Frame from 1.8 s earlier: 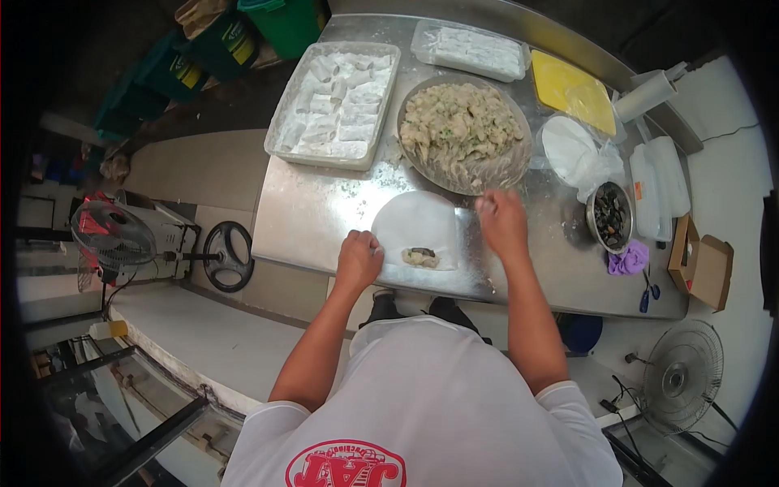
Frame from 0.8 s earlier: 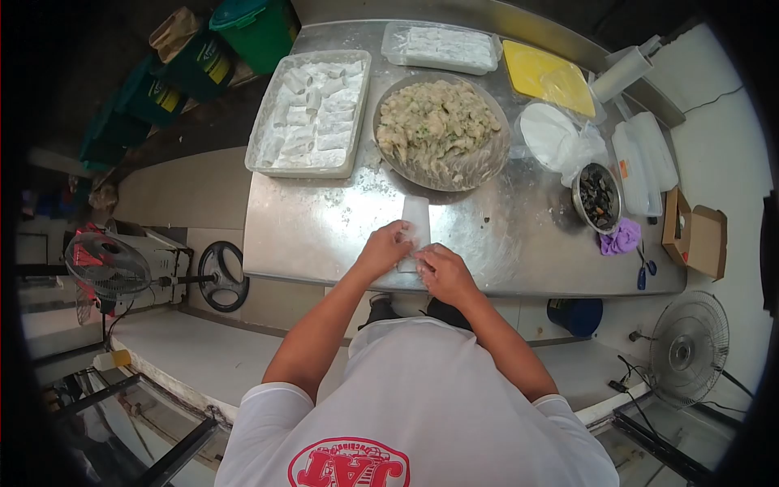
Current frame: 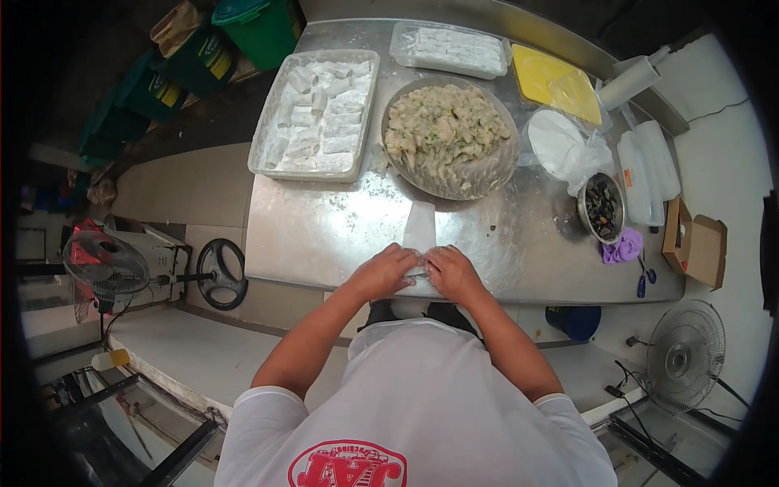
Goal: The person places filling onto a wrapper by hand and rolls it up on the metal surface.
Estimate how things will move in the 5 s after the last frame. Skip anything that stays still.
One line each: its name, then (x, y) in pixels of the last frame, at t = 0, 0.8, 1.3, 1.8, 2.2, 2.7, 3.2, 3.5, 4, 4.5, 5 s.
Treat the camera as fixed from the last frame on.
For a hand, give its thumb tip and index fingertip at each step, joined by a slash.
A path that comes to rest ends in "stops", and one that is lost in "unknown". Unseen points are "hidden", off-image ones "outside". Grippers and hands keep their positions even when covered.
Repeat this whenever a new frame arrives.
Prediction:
white wrapper (spring roll): (419, 237) (420, 237) (420, 238) (421, 236) (421, 231) (412, 241) (352, 216) (340, 217) (320, 199) (308, 74) hidden
left hand: (408, 281)/(420, 262) (413, 258)/(416, 249) (413, 256)/(416, 241) (414, 248)/(417, 235) (415, 244)/(419, 226) (412, 255)/(398, 237) (352, 221)/(352, 202) (341, 222)/(343, 201) (327, 189)/(326, 176) (322, 74)/(308, 59) (557, 169)/(559, 162)
right hand: (428, 269)/(427, 258) (427, 265)/(426, 252) (426, 265)/(424, 249) (428, 251)/(424, 240) (429, 247)/(425, 232) (418, 257)/(418, 238) (395, 174)/(398, 145) (408, 143)/(422, 130) (368, 266)/(363, 239) (449, 265)/(449, 254) (575, 275)/(574, 270)

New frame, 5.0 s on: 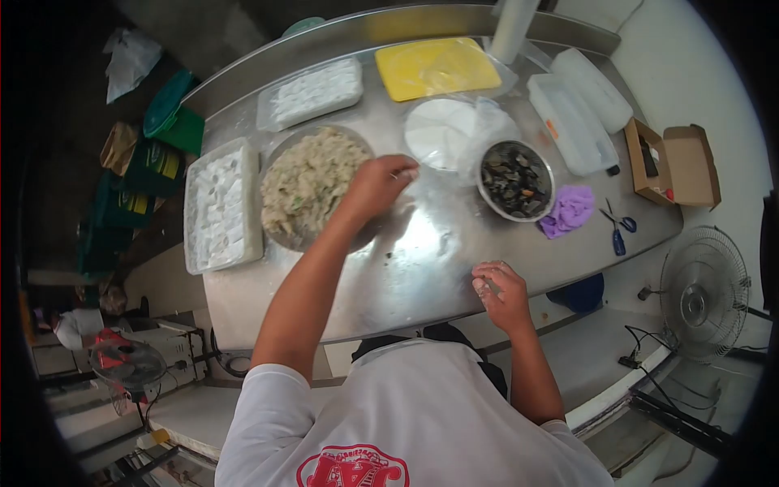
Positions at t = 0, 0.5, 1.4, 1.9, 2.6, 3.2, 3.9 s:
white wrapper (spring roll): hidden (443, 131) (294, 276) (303, 302) (304, 292) (295, 297) (295, 297)
left hand: (411, 175)/(415, 165) (425, 131)/(424, 126) (297, 337)/(287, 312) (312, 343)/(317, 329) (300, 318)/(295, 305) (324, 324)/(316, 320) (326, 323)/(317, 319)
right hand: (477, 282)/(477, 275) (547, 306)/(548, 299) (322, 300)/(321, 292) (350, 317)/(358, 311) (328, 315)/(328, 300) (285, 247)/(275, 215) (291, 246)/(293, 211)

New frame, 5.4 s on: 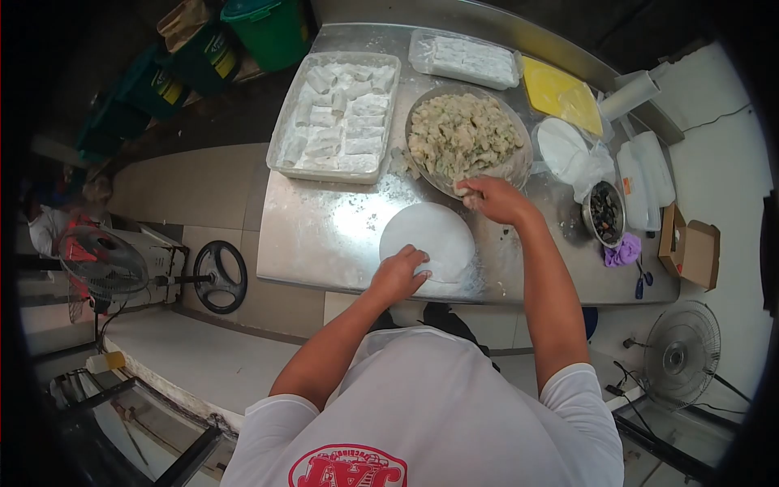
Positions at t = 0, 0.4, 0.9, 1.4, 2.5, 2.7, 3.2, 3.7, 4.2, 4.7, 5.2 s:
portion of beige filling: (464, 190) (472, 191) (423, 265) (426, 272) (428, 268) (428, 268) (428, 268) (428, 268) (428, 268) (428, 267) (423, 273)
dark food slice: hidden hidden hidden hidden hidden hidden hidden hidden hidden (444, 258) (428, 264)
left hand: (427, 274)/(425, 261) (426, 276)/(424, 253) (419, 277)/(423, 249) (423, 280)/(429, 261) (411, 265)/(415, 247) (409, 264)/(413, 246) (404, 246)/(403, 232) (406, 244)/(402, 231) (409, 249)/(406, 235) (421, 278)/(428, 246) (419, 281)/(425, 260)
right hand: (471, 201)/(459, 184) (473, 208)/(464, 190) (432, 274)/(425, 255) (440, 278)/(436, 266) (484, 197)/(479, 188) (478, 192)/(481, 178) (599, 209)/(604, 200) (589, 200)/(591, 190) (598, 198)/(600, 194) (442, 259)/(444, 253) (429, 279)/(431, 261)

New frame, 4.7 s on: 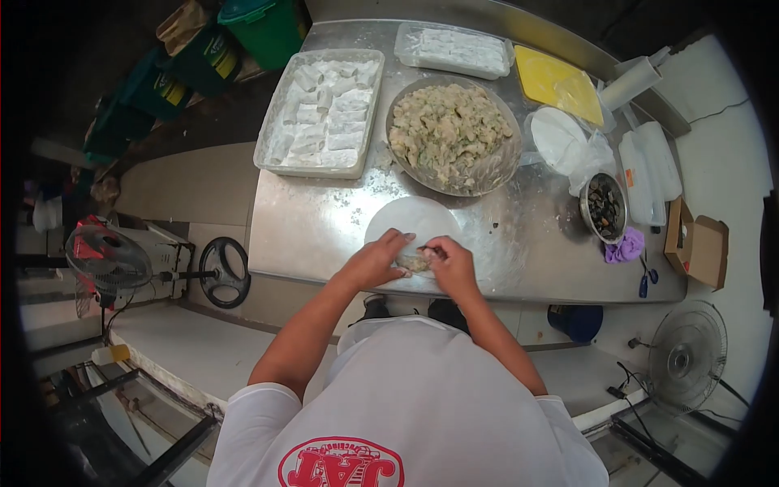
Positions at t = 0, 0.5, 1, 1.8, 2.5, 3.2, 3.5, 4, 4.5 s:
white wrapper (spring roll): (413, 229) (413, 229) (414, 231) (428, 233) (415, 234) (430, 232) (436, 233) (415, 237) (415, 237)
portion of beige filling: (413, 262) (409, 267) (406, 264) (435, 263) (422, 263) (422, 263) (428, 261) hidden hidden
dark food slice: (430, 252) (413, 259) (411, 258) (434, 259) (418, 256) hidden hidden hidden hidden
left hand: (404, 272)/(411, 240) (403, 275)/(409, 254) (379, 258)/(374, 249) (419, 258)/(409, 242) (378, 253)/(376, 231) (414, 256)/(422, 234) (421, 268)/(424, 251) (415, 246)/(415, 228) (405, 259)/(404, 232)
right hand: (426, 253)/(427, 247) (413, 274)/(415, 256) (418, 272)/(417, 256) (452, 258)/(460, 246) (466, 204)/(452, 192) (444, 247)/(448, 241) (451, 259)/(463, 257) (427, 265)/(426, 254) (426, 272)/(418, 260)

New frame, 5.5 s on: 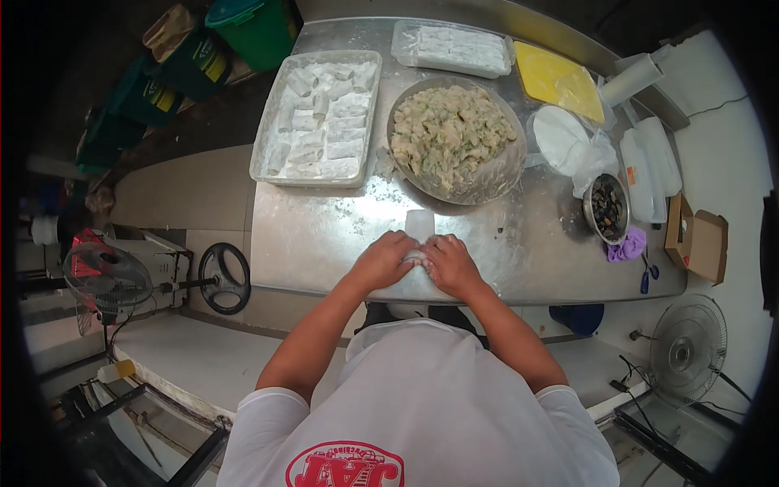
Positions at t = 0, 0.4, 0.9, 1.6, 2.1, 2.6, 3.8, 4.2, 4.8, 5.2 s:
white wrapper (spring roll): (419, 241) (419, 235) (415, 234) (436, 235) (422, 245) (377, 226) hidden hidden hidden (338, 82)
white wrapper (spring roll): hidden hidden hidden hidden hidden hidden hidden (553, 137) (535, 181) (392, 238)
left hand: (413, 257)/(416, 248) (413, 247)/(415, 239) (410, 247)/(411, 230) (446, 242)/(443, 228) (435, 249)/(422, 228) (373, 223)/(365, 205) (554, 165)/(557, 160) (552, 130)/(549, 127) (517, 183)/(522, 180) (378, 301)/(382, 261)
right hand: (425, 266)/(422, 248) (427, 254)/(422, 238) (424, 248)/(418, 231) (461, 253)/(455, 231) (482, 139)/(489, 122) (412, 277)/(406, 256) (572, 280)/(572, 274) (593, 313)/(595, 307) (545, 237)/(533, 212) (413, 263)/(413, 261)

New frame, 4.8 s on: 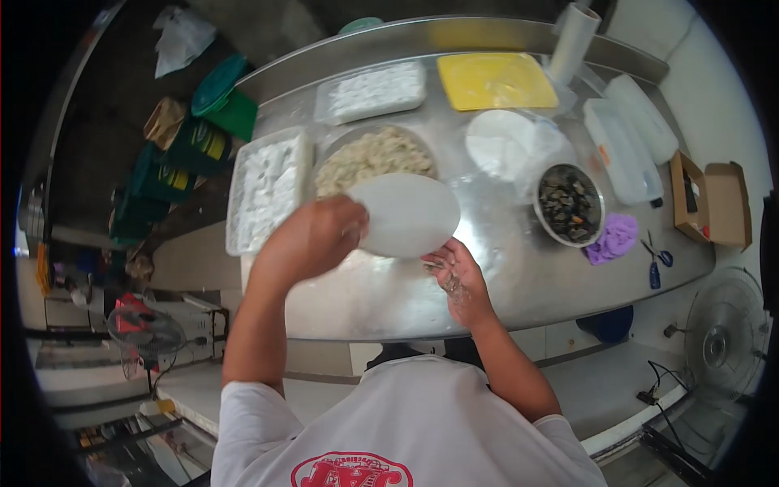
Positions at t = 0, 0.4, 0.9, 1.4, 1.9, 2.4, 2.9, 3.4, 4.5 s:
white wrapper (spring roll): (403, 215) (331, 288) (341, 301) (342, 291) (339, 293) stops
portion of beige filling: hidden hidden hidden hidden hidden hidden (356, 233) (366, 229) (343, 316)
left hand: (353, 231)/(358, 226) (325, 342)/(316, 308) (342, 347)/(347, 329) (330, 318)/(334, 302) (336, 324)/(337, 322) (361, 322)/(346, 313) (366, 327)/(346, 312) (369, 323)/(347, 310) (341, 322)/(340, 307)
right hand: (435, 269)/(432, 243) (356, 307)/(357, 304) (349, 333)/(351, 317) (362, 323)/(367, 305) (359, 312)/(367, 295) (334, 235)/(332, 203) (347, 245)/(358, 226) (358, 248)/(368, 221) (356, 321)/(345, 307)

